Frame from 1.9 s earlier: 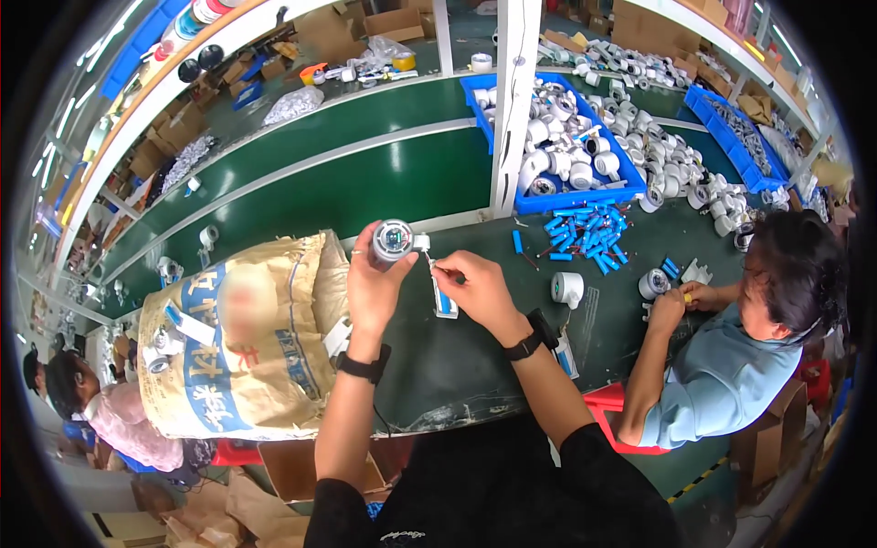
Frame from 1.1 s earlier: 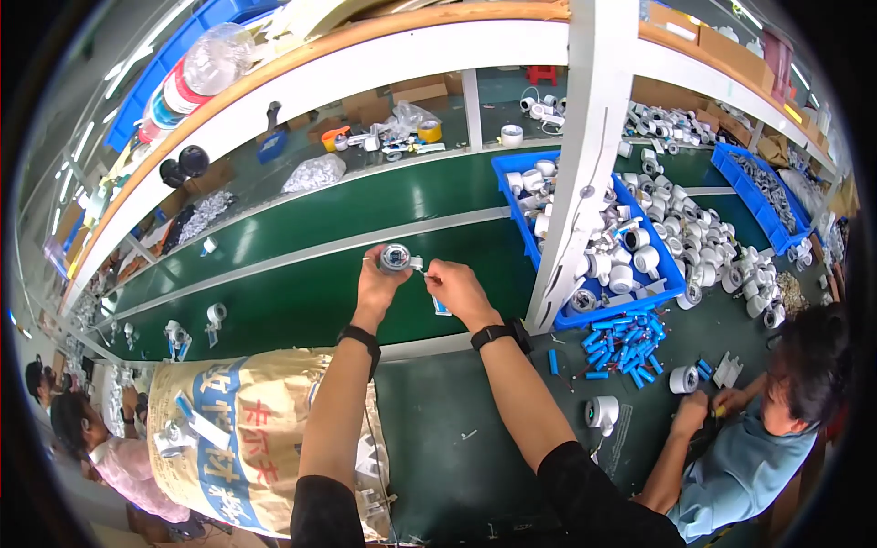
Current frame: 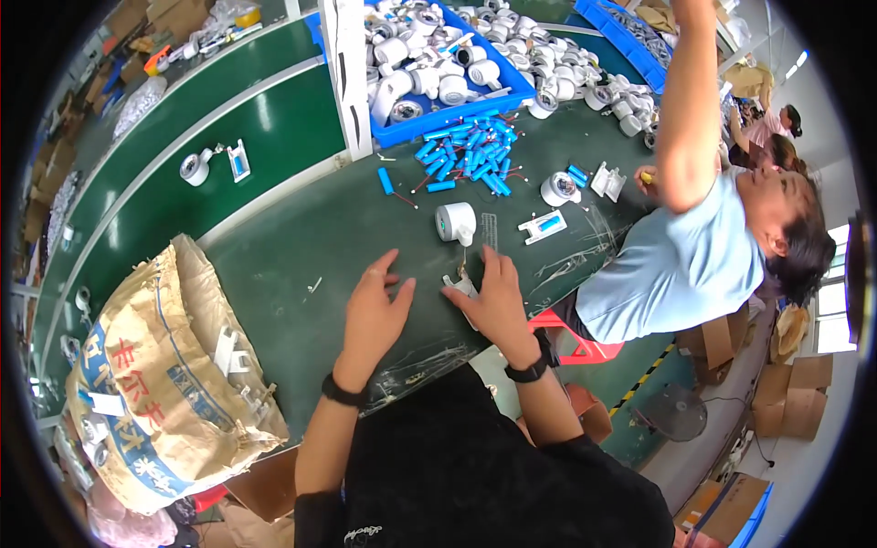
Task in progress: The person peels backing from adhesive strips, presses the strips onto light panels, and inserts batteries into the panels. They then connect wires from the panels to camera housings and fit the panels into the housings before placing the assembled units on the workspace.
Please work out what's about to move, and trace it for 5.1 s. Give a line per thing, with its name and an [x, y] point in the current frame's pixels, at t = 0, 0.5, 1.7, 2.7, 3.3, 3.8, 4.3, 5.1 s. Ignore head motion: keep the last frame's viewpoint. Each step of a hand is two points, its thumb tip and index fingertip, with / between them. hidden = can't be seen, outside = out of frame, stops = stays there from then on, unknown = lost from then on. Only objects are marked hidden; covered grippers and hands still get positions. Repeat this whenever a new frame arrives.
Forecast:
white round housing: [456, 222] [442, 228] [328, 275] [307, 295] [305, 297] [307, 295] [297, 275] [218, 155]
white panel with blue battery: [463, 292] [464, 288] [406, 325] [407, 329] [404, 332] [402, 324] [400, 317] [296, 195]
left hand: [411, 283]/[394, 253] [436, 250]/[436, 207] [340, 300]/[306, 263] [331, 313]/[288, 270] [323, 310]/[292, 269] [322, 309]/[294, 268] [314, 291]/[286, 248] [232, 164]/[206, 147]
right hand: [456, 289]/[486, 250] [452, 298]/[465, 267] [387, 313]/[379, 288] [383, 309]/[385, 289] [373, 314]/[376, 300] unknown

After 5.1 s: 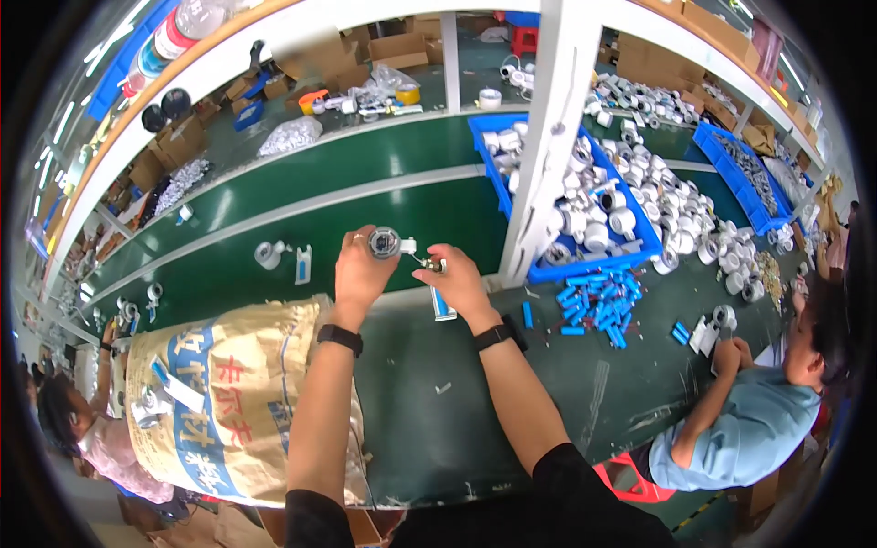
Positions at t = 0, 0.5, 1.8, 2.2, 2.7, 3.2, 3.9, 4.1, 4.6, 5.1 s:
white round housing: [386, 244] [349, 237] [305, 248] stops
white panel with blue battery: [441, 299] [405, 242] [353, 244] stops
white round housing: hidden hidden [594, 394] [594, 394] [594, 394] [594, 394] [594, 394] [594, 394] [518, 392] [469, 367]
white panel with blue battery: hidden hidden hidden hidden hidden [574, 415] [574, 415] [574, 415] [542, 406] [515, 397]
white panel with adhesive strip: hidden hidden [339, 392] [460, 354] [452, 336] [467, 349] stops
white panel with adhesive strip: hidden hidden hidden [488, 365] [450, 346] [436, 364] [449, 376] [452, 395] stops
left hand: [396, 255]/[373, 228] [362, 246]/[330, 233] [337, 409]/[323, 393] [458, 364]/[452, 349] [428, 340]/[431, 330] [440, 348]/[445, 338] [438, 359]/[419, 339] [490, 396]/[489, 367] [518, 412]/[518, 364] [481, 378]/[466, 342]
right hand: [419, 273]/[433, 250] [409, 253]/[419, 226] [468, 410]/[467, 405] [490, 378]/[486, 363] [460, 338]/[455, 337] [474, 350]/[471, 339] [507, 378]/[523, 356] [582, 395]/[630, 367] [529, 412]/[536, 374] [502, 395]/[513, 367]

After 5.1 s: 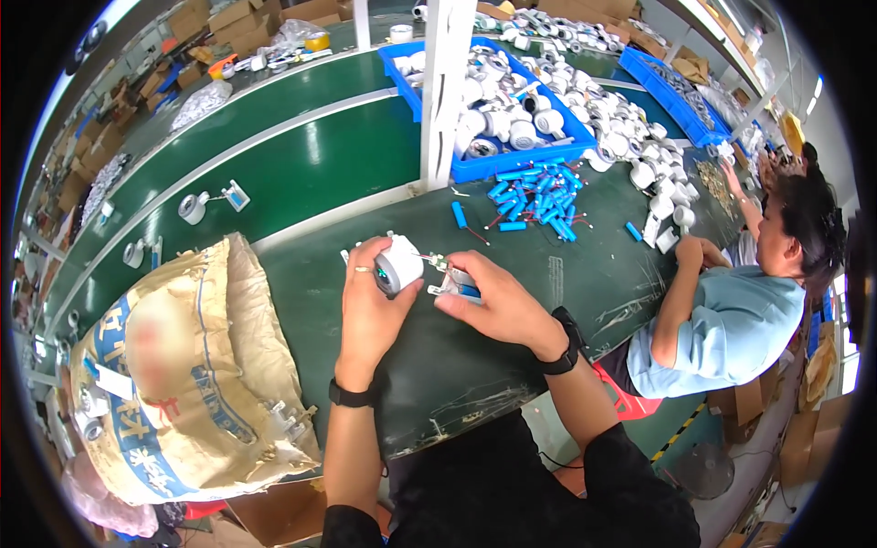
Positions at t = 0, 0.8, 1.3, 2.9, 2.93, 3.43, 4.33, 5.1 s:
white round housing: [397, 266] [358, 258] [361, 258] [366, 262] [365, 261] [369, 262] [366, 268] [368, 261]
white panel with blue battery: [459, 288] [430, 272] [437, 270] [445, 280] [444, 281] [442, 283] [442, 269] [418, 277]
left hand: [417, 286]/[391, 242] [377, 280]/[342, 229] [375, 284]/[343, 239] [370, 295]/[344, 245] [371, 292]/[345, 242] [376, 294]/[350, 244] [368, 300]/[345, 257] [386, 288]/[362, 239]
right hand: [445, 297]/[451, 262] [415, 268]/[414, 249] [420, 265]/[422, 242] [419, 281]/[428, 268] [419, 279]/[429, 266] [421, 284]/[430, 269] [418, 293]/[428, 280] [428, 281]/[434, 267]

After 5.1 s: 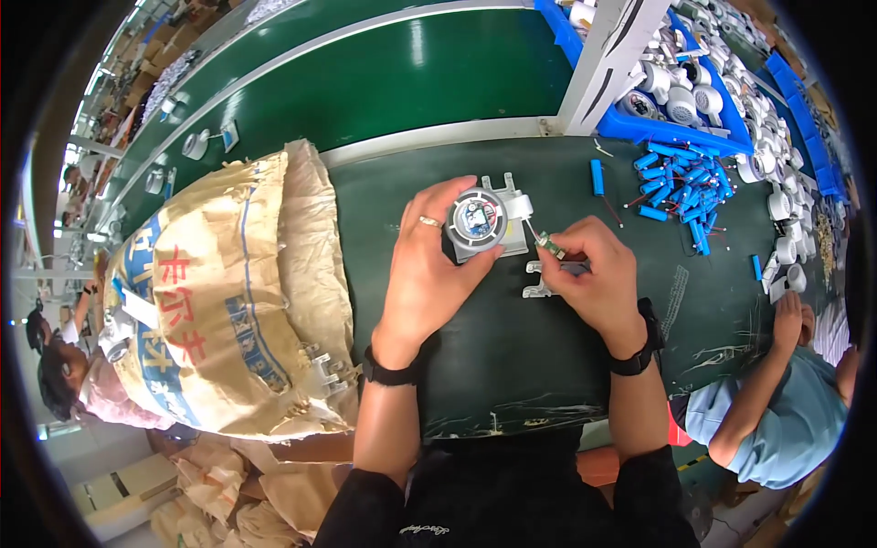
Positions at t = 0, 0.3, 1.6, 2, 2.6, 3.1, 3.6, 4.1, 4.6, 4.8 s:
white round housing: [478, 219] [480, 220] [454, 221] [401, 72] [296, 97] stops
white panel with blue battery: [551, 278] [553, 290] [548, 292] [472, 126] [431, 72] [385, 107] stops
white round housing: hidden hidden hidden [697, 326] [697, 326] [628, 315] [561, 329] [517, 323] [489, 318] [492, 329]
white panel with blue battery: hidden hidden hidden [636, 246] [636, 246] [636, 246] [636, 246] [546, 243] [543, 267] [545, 282]
left hand: [488, 247]/[473, 179] [491, 242]/[476, 177] [484, 221]/[453, 160] [419, 99]/[397, 56] [443, 83]/[414, 79] [529, 261]/[505, 217] [584, 290]/[577, 283] [540, 305]/[534, 274] [495, 318]/[505, 280] [497, 326]/[505, 284]
right hand: [544, 253]/[558, 240] [544, 249]/[558, 236] [540, 219]/[554, 195] [465, 98]/[482, 88] [498, 122]/[499, 100] [601, 334]/[647, 283] [553, 340]/[596, 290] [561, 262]/[545, 220] [526, 272]/[519, 246] [528, 276]/[526, 259]

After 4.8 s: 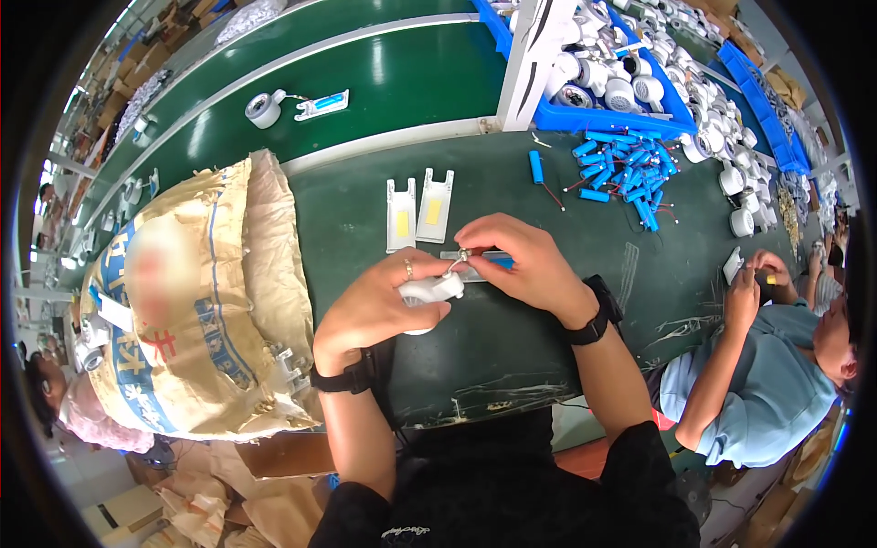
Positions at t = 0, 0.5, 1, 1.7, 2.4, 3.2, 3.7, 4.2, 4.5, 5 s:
white round housing: [426, 295] [423, 255] [368, 76] [349, 74] [304, 97] stops
white panel with blue battery: [485, 263] [497, 241] [433, 101] [381, 81] [359, 107] stops
white panel with adhesive strip: [434, 207] [434, 207] [434, 207] [434, 207] [420, 208] [440, 213] [437, 219] [509, 243] [655, 283] [668, 281]
white panel with adhesive strip: [400, 216] [400, 216] [400, 216] [400, 216] [400, 216] [400, 216] [400, 216] [400, 216] [400, 216] [371, 201]
yellow adhesive backing: hidden hidden hidden hidden hidden [441, 218] [439, 221] [606, 219] [605, 331] [540, 366]
left hand: [445, 310]/[451, 272] [450, 249]/[423, 207] [378, 100]/[362, 64] [354, 96]/[345, 65] [396, 177]/[366, 181] [423, 213]/[443, 199] [423, 220]/[443, 208] [486, 237]/[493, 225] [649, 278]/[635, 277] [382, 206]/[340, 187]
right hand: [472, 263]/[467, 246] [490, 220]/[494, 206] [423, 75]/[425, 64] [391, 74]/[384, 65] [438, 217]/[447, 175] [453, 250]/[448, 236] [453, 249]/[448, 241] [614, 246]/[633, 243] [601, 348]/[611, 344] [546, 359]/[554, 358]

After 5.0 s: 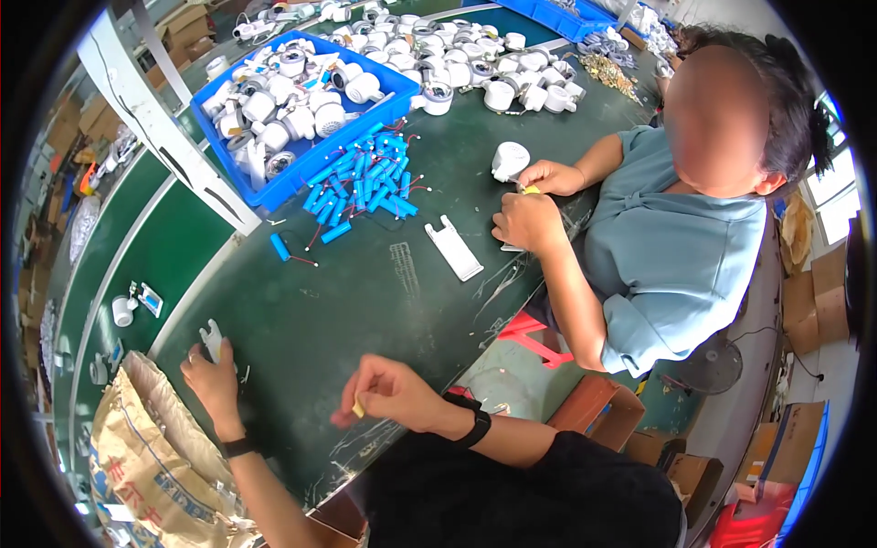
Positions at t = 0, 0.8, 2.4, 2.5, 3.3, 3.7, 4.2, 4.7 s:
white panel with adhesive strip: [214, 342] [233, 350] [221, 367] [222, 366] [229, 357] stops
left hand: [221, 343]/[189, 347] [212, 351]/[222, 325] [201, 379]/[205, 347] [201, 378]/[206, 345] [209, 367]/[217, 332] [209, 369]/[215, 339] [211, 365]/[222, 331] [216, 359]/[219, 332]
right hand: [360, 398]/[365, 393] [233, 350]/[229, 344] [252, 385]/[242, 375] [253, 385]/[243, 375] [258, 375]/[241, 372] [256, 377]/[246, 372] [248, 346]/[236, 337] [260, 376]/[242, 372]

